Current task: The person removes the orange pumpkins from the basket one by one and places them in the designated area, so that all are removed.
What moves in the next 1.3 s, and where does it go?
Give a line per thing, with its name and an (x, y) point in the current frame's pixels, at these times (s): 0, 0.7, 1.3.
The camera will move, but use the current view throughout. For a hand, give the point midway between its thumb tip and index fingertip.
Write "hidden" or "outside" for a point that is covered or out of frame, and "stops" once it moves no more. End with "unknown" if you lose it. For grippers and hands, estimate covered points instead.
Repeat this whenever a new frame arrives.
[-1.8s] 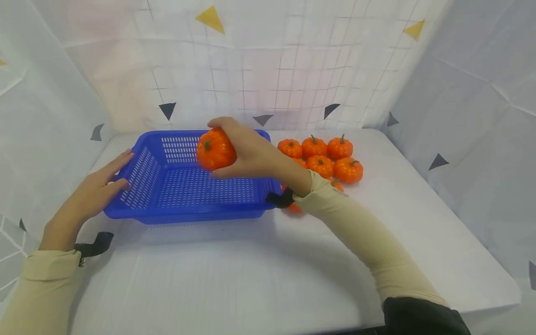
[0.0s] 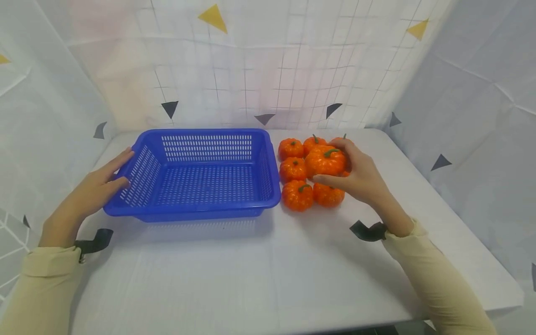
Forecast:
small orange pumpkin: (326, 162) (356, 165) hidden
right hand: (327, 161) (360, 163) unknown

